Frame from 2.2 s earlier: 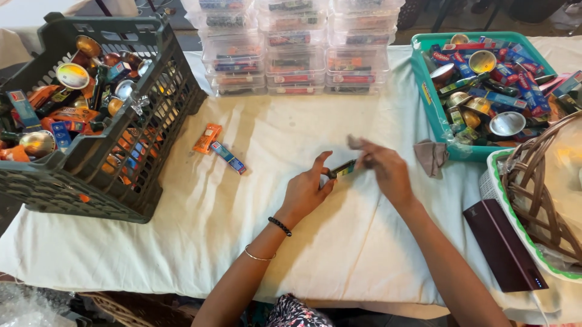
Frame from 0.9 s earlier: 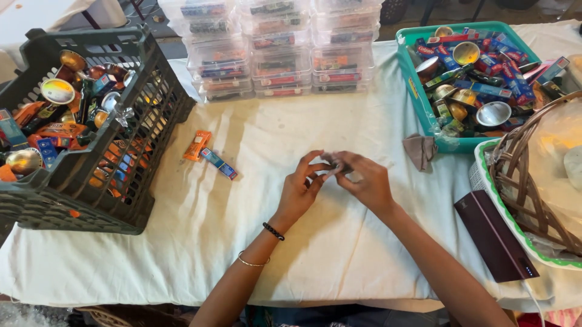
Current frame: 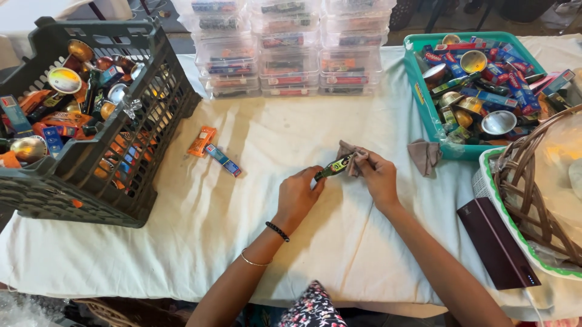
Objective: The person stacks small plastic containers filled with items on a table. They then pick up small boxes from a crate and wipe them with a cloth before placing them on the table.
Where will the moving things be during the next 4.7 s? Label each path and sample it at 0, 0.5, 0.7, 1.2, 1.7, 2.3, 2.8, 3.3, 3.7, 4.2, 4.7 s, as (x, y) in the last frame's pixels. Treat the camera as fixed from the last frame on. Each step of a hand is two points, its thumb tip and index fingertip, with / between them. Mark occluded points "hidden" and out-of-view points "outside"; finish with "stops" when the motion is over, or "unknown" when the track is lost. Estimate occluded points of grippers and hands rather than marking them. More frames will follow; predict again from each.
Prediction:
small dark green bottle: (335, 167) (340, 169) (339, 170) (339, 171) (333, 164) (338, 172) (339, 172) (342, 173) (348, 176) (342, 186) (346, 187)
left hand: (324, 179)/(321, 169) (330, 185)/(326, 175) (330, 184)/(325, 175) (330, 187)/(328, 175) (331, 185)/(327, 173) (331, 188)/(330, 174) (330, 188)/(331, 174) (340, 192)/(336, 173) (347, 200)/(345, 165) (279, 151)/(293, 144) (246, 152)/(256, 143)
right hand: (358, 154)/(352, 149) (361, 155)/(356, 159) (361, 155)/(356, 158) (361, 155)/(357, 159) (346, 166)/(349, 146) (353, 160)/(352, 149) (359, 154)/(354, 149) (358, 155)/(356, 152) (360, 153)/(357, 151) (351, 170)/(350, 165) (356, 168)/(356, 163)

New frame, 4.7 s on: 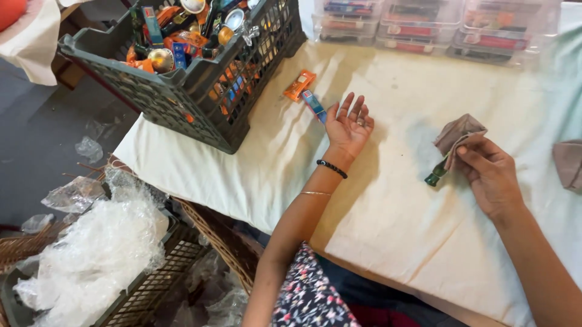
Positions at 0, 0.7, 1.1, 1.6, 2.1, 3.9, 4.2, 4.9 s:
small dark green bottle: (442, 167) (436, 173) (436, 175) (440, 149) (425, 140) (439, 160) (442, 161) (458, 160)
small brown cloth: (458, 137) (447, 145) (446, 148) (436, 159) (430, 157) (428, 157) (430, 156) (452, 164)
left hand: (339, 102)/(352, 95) (437, 205)/(446, 142) (426, 207)/(449, 141) (433, 194)/(439, 127) (430, 177)/(418, 114) unknown
right hand: (464, 149)/(466, 143) (455, 156)/(453, 150) (451, 159)/(448, 154) (435, 166)/(432, 162) (432, 165)/(427, 161) (442, 154)/(432, 158) (443, 153)/(434, 160) (470, 147)/(460, 156)

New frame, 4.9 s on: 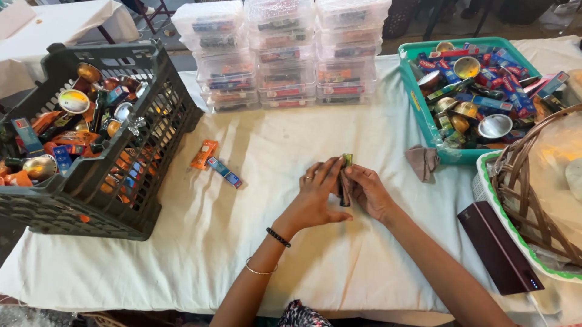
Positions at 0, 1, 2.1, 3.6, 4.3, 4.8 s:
small dark green bottle: (346, 179) (323, 162) (325, 175) (343, 190) (324, 171) (329, 175)
small brown cloth: (345, 183) (330, 180) (331, 170) (345, 182) (334, 173) (335, 175)
left hand: (350, 221)/(341, 160) (335, 190)/(307, 142) (319, 174)/(328, 152) (315, 177)/(341, 164) (310, 164)/(313, 153) (336, 174)/(351, 185)
right hand: (350, 166)/(347, 175) (333, 177)/(337, 187) (332, 188)/(332, 166) (355, 168)/(356, 185) (344, 176)/(341, 168) (337, 181)/(334, 167)

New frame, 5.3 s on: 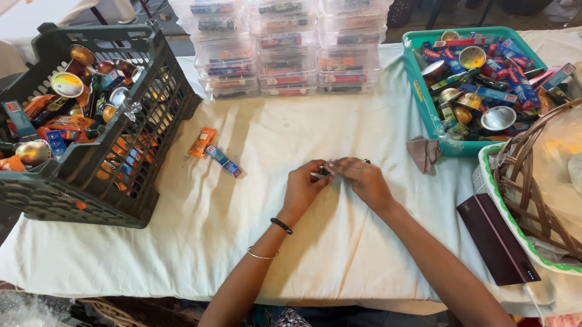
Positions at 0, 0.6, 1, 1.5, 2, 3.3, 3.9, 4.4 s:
small brown cloth: (333, 167) (334, 155) (347, 154) (329, 161) (343, 161) (342, 158) (338, 162) (348, 154)
left hand: (331, 178)/(327, 164) (324, 177)/(318, 169) (326, 180)/(321, 173) (323, 179)/(318, 174) (326, 179)/(323, 173) stops
right hand: (348, 174)/(332, 162) (338, 178)/(320, 163) (362, 169)/(337, 152) (330, 181)/(319, 159) (344, 176)/(333, 154) (349, 172)/(338, 159) (343, 172)/(334, 159) (354, 164)/(337, 152)

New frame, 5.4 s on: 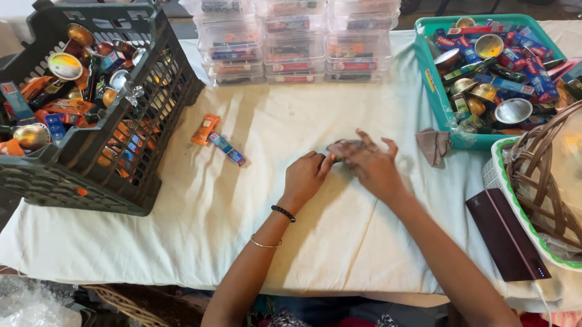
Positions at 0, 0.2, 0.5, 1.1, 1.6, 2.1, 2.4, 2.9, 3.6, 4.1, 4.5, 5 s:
small dark green bottle: (340, 156) (344, 154) (341, 156) (336, 162) (348, 155) (346, 157) (400, 127) (409, 123) (400, 127) stops
small brown cloth: (342, 150) (363, 142) (341, 150) (341, 153) (332, 157) (348, 156) (404, 130) (404, 125) (354, 141) (345, 143) (324, 162) (323, 162)
small blue box: (227, 149) (227, 149) (227, 149) (227, 149) (227, 149) (227, 149) (224, 147) (313, 140) (334, 157) (333, 158) (344, 150) (346, 151)
left hand: (332, 157)/(323, 171) (334, 157)/(325, 165) (336, 159)/(325, 165) (337, 172)/(330, 162) (333, 171)/(323, 148) (328, 168)/(317, 151) (272, 149)/(256, 135) (304, 168)/(322, 156) (329, 169)/(317, 137) (330, 170)/(318, 135) (326, 171)/(314, 129) (329, 171)/(312, 128)
right hand: (351, 163)/(340, 152) (364, 153)/(358, 144) (351, 164)/(336, 151) (351, 166)/(339, 161) (341, 172)/(330, 159) (360, 160)/(349, 152) (407, 138)/(407, 129) (418, 134)/(412, 126) (364, 155)/(354, 148) (352, 159)/(343, 147) (345, 171)/(329, 163) (333, 176)/(327, 163)

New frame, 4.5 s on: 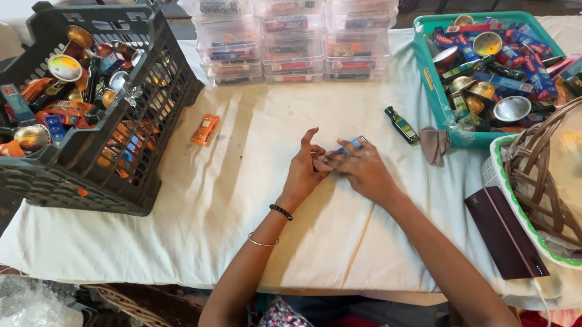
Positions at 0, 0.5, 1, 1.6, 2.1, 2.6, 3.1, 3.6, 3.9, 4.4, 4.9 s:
small brown cloth: (326, 162) (325, 163) (328, 161) (333, 154) (343, 147) (360, 140) (334, 154) (341, 151) (333, 153) (360, 138) (330, 155)
right hand: (348, 171)/(331, 164) (336, 176)/(330, 163) (337, 173)/(332, 157) (338, 173)/(334, 152) (345, 168)/(347, 145) (353, 159)/(357, 138) (338, 174)/(332, 155) (339, 174)/(341, 150) (337, 176)/(334, 156) (356, 160)/(363, 135) (338, 181)/(328, 158)

